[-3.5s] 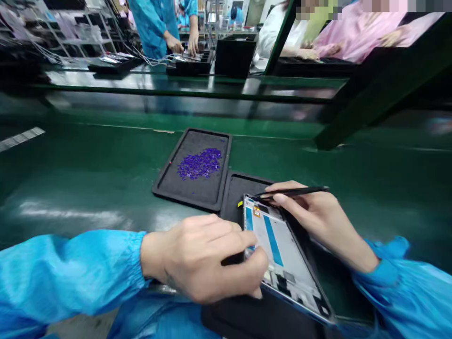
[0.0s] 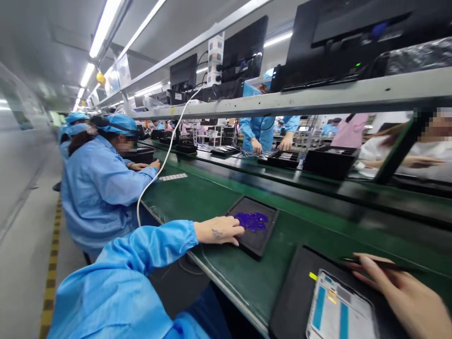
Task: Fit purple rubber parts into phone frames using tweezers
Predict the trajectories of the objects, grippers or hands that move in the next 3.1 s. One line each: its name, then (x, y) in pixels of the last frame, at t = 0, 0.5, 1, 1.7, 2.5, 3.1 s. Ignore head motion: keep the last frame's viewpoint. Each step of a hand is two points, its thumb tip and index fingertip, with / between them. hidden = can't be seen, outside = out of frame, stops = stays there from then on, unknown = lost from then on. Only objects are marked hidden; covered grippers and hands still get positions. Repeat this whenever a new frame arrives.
black tweezers: hidden (384, 256) (380, 267) (356, 271) (419, 270) outside
phone frame with blue strips: (340, 311) (338, 315) (331, 320) (336, 330) (326, 314) (326, 223)
black phone carrier tray: (328, 306) (328, 306) (328, 306) (328, 306) (334, 317) (331, 226)
left hand: (239, 246)/(237, 235) outside/(309, 338) outside (304, 324)/(296, 327) outside/(289, 336) (312, 236)/(313, 230)

